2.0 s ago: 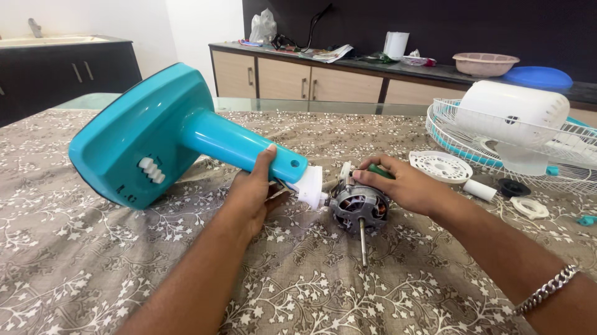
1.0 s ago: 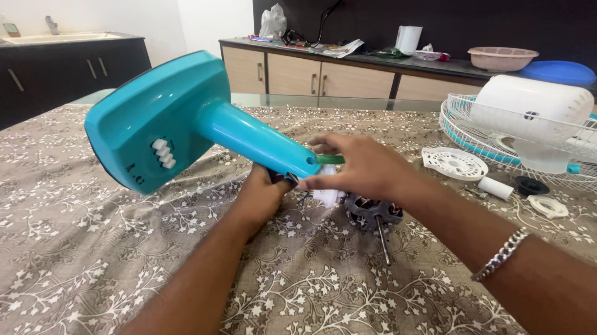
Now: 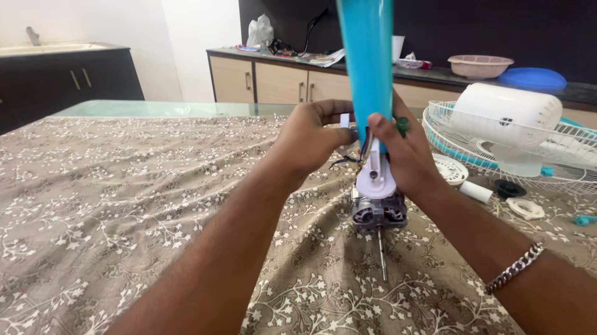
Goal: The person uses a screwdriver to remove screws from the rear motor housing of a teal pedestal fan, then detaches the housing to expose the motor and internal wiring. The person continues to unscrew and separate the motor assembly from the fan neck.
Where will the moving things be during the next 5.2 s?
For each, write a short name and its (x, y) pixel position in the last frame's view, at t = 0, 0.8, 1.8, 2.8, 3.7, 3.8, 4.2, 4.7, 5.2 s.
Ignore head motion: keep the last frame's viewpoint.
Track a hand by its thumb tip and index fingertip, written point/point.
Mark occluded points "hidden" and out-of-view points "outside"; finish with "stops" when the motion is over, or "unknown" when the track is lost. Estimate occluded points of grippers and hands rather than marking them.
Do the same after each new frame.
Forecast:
teal fan base with neck: (367, 56) (420, 55) (398, 58) (374, 59) (374, 61) (374, 61) (365, 59) (367, 53) (375, 53)
fan motor with white bracket: (379, 207) (367, 211) stops
small white plastic knob: (345, 121) (368, 113) (360, 122) (357, 142) (353, 138) (354, 136) (355, 141) (350, 144) (351, 139)
left hand: (354, 133)/(357, 113) (374, 129)/(376, 93) (363, 135)/(353, 112) (354, 135)/(358, 137) (350, 148)/(353, 136) (348, 144)/(350, 134) (352, 125)/(354, 139) (349, 129)/(350, 157) (361, 152)/(351, 132)
right hand: (377, 117)/(374, 84) (430, 95)/(392, 99) (411, 99)/(379, 110) (393, 105)/(371, 120) (393, 104)/(370, 119) (391, 103)/(367, 120) (385, 104)/(368, 112) (386, 106)/(370, 106) (391, 106)/(376, 108)

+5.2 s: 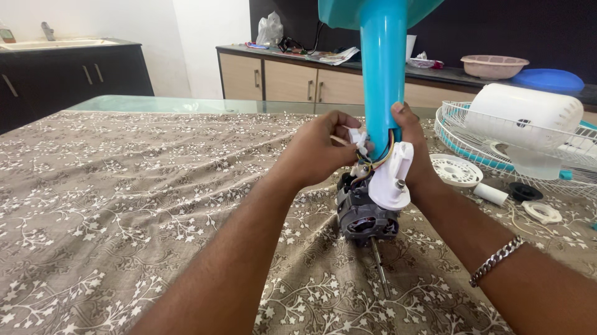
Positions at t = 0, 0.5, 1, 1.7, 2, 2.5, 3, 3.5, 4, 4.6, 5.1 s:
teal fan base with neck: (383, 51) (390, 52) (387, 54) (386, 53) (392, 51) (386, 49) (258, 30) (173, 138) (198, 149) stops
fan motor with white bracket: (369, 211) (371, 210) (369, 211) (370, 212) (369, 209) (370, 209) (356, 211) (351, 218) (356, 216) stops
green-handled screwdriver: hidden hidden hidden hidden hidden hidden (360, 120) (376, 113) (394, 105) (478, 146) (480, 177)
small white plastic knob: (357, 137) (360, 137) (362, 137) (344, 183) (282, 263) (263, 276) (275, 270) (308, 209) hidden hidden hidden
left hand: (366, 151)/(357, 131) (367, 146)/(357, 114) (355, 130)/(355, 136) (364, 149)/(360, 123) (354, 151)/(358, 136) (286, 285)/(289, 255) (298, 267)/(312, 230) (327, 192)/(327, 149) (363, 92)/(348, 63) (371, 109)/(356, 110) (368, 182)/(365, 162)
right hand: (398, 105)/(383, 107) (405, 106)/(380, 116) (403, 104)/(380, 116) (401, 107)/(382, 108) (405, 108)/(387, 111) (401, 105)/(379, 113) (330, 116)/(331, 98) (298, 139)/(289, 135) (378, 75)/(363, 103) (445, 155)/(446, 161) (463, 193)/(465, 186)

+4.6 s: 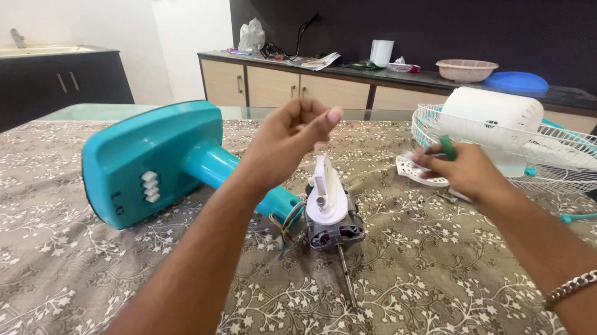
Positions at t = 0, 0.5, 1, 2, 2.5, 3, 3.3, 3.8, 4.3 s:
teal fan base with neck: (173, 163) (173, 163) (173, 163) (173, 163) (175, 168) (156, 163) (170, 166) (170, 172) (170, 172)
fan motor with white bracket: (333, 221) (336, 221) (338, 218) (349, 198) (348, 211) (347, 211) (349, 207) (326, 185) (321, 183)
green-handled screwdriver: (448, 149) (454, 178) (448, 184) (408, 217) (381, 239) (381, 239) (378, 237) (357, 164) (352, 191)
left hand: (338, 119)/(328, 120) (340, 190)/(338, 170) (331, 174)/(331, 169) (299, 159)/(300, 150) (264, 172)/(251, 188) (247, 159)/(250, 170) (248, 169)/(256, 181) (298, 183)/(284, 170) (310, 172)/(296, 140)
right hand: (418, 159)/(420, 164) (438, 194)/(440, 188) (439, 202)/(436, 188) (366, 166)/(349, 194) (352, 179)/(341, 198) (349, 181)/(341, 194) (357, 177)/(344, 189) (346, 164)/(332, 162) (361, 165)/(332, 170)

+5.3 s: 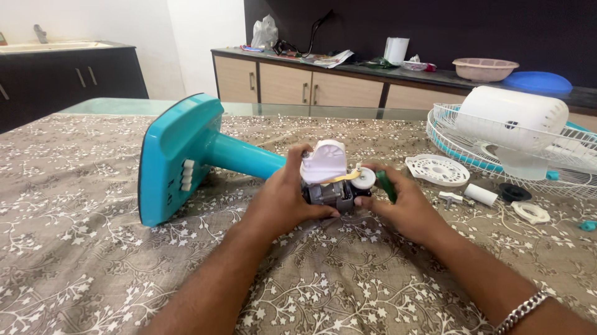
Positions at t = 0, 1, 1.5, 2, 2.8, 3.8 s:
green-handled screwdriver: (386, 186) (398, 168) (384, 166) (381, 169) (379, 169) (382, 175)
left hand: (337, 215)/(311, 148) (327, 217)/(316, 167) (330, 218)/(321, 169) stops
right hand: (361, 201)/(363, 168) (385, 168)/(389, 163) (373, 175)/(374, 166) (377, 168)/(378, 151) (382, 174)/(380, 148) (374, 177)/(378, 161)

